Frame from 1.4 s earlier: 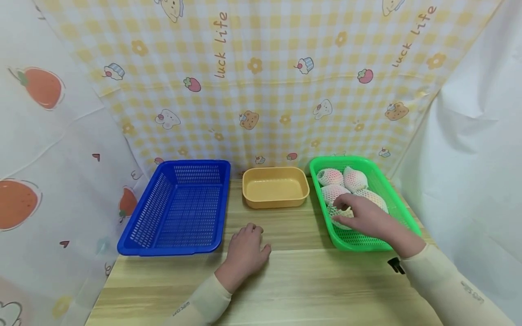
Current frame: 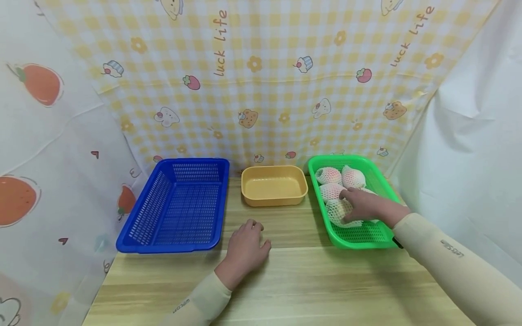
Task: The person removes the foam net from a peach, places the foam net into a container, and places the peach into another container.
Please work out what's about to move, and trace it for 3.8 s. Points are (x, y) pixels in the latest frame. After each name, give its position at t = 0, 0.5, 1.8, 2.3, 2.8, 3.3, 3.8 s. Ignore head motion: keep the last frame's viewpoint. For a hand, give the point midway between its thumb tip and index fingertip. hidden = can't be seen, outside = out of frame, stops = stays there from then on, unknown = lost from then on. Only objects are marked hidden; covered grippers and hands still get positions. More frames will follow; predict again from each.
pale yellow peach: (343, 212) (341, 212) (341, 212) (340, 205) (335, 200) (315, 212) (302, 217)
white foam net: (341, 212) (339, 212) (338, 212) (338, 205) (332, 200) (313, 212) (300, 217)
right hand: (338, 212) (339, 216) (341, 216) (340, 207) (333, 203) (314, 214) (300, 219)

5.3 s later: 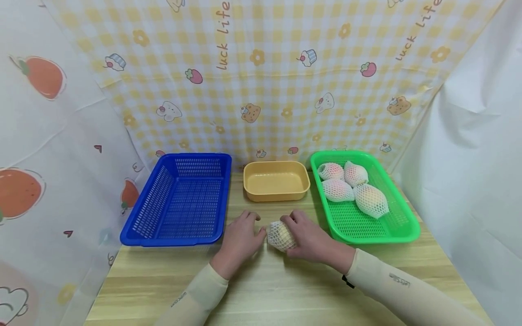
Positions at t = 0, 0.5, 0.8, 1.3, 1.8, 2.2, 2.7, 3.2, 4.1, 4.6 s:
pale yellow peach: (283, 235) (282, 235) (283, 234) (283, 231) (285, 222) (285, 222) (285, 221) (284, 220) (286, 221) (287, 225)
white foam net: (281, 235) (280, 235) (280, 234) (281, 231) (284, 222) (285, 222) (284, 221) (283, 220) (285, 221) (286, 225)
right hand: (281, 238) (281, 237) (281, 236) (281, 233) (285, 225) (287, 223) (283, 221) (282, 220) (284, 220) (286, 224)

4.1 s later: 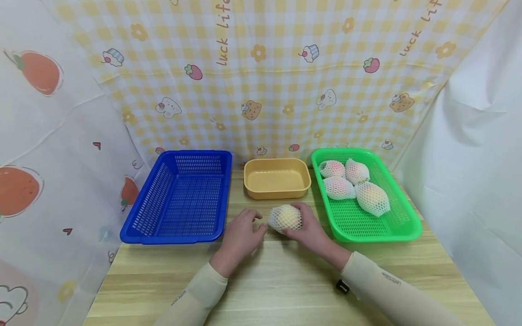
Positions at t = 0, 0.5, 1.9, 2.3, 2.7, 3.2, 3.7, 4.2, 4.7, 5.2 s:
pale yellow peach: (286, 219) (288, 223) (288, 227) (286, 229) (282, 229) (282, 229) (279, 227) stops
left hand: (261, 222) (264, 219) (275, 226) (275, 227) (275, 228) (276, 229) (273, 226) (271, 225) stops
right hand: (285, 218) (286, 222) (285, 230) (281, 232) (277, 234) (277, 234) (278, 233) (280, 231) (284, 231) (287, 232)

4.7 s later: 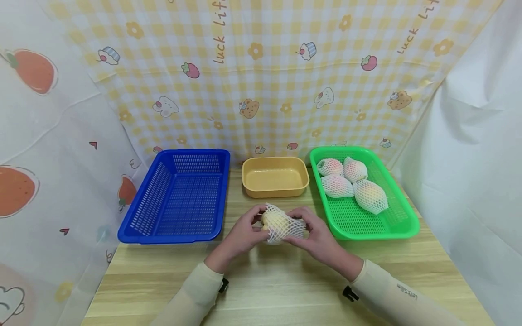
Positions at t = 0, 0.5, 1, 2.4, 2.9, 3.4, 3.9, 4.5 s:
white foam net: (284, 225) (284, 225) (284, 226) (286, 226) (288, 226) (290, 226) (295, 220) (298, 203)
right hand: (282, 230) (285, 230) (286, 232) (292, 232) (296, 231) (298, 225) (303, 213) (306, 195)

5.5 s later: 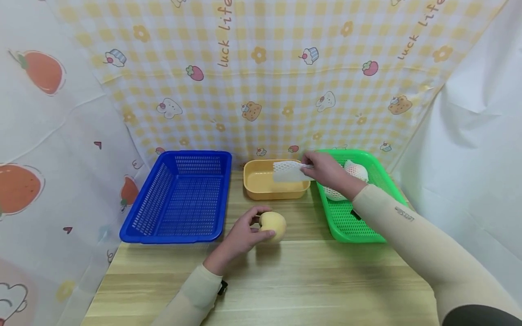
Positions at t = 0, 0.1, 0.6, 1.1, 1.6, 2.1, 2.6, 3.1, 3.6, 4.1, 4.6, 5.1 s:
white foam net: (291, 171) (289, 168) (282, 162) (278, 165) (276, 169) (279, 178) (278, 181) (279, 182) (279, 181) (280, 182) (286, 181) (286, 181)
right hand: (300, 168) (297, 165) (291, 158) (286, 160) (283, 164) (285, 181) (287, 185) (288, 188) (286, 184) (285, 182) (289, 185) (290, 206)

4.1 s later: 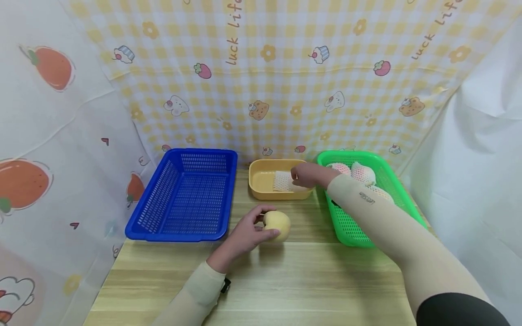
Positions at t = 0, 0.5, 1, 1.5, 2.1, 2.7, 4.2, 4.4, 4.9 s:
pale yellow peach: (277, 225) (278, 225) (277, 224) (278, 226) (278, 229) (271, 225) (203, 170) (201, 170) (193, 168)
left hand: (275, 221) (277, 220) (276, 220) (277, 221) (279, 226) (275, 224) (207, 166) (203, 166) (193, 163)
right hand: (291, 183) (296, 186) (296, 208) (297, 224) (296, 232) (294, 241) (297, 254) stops

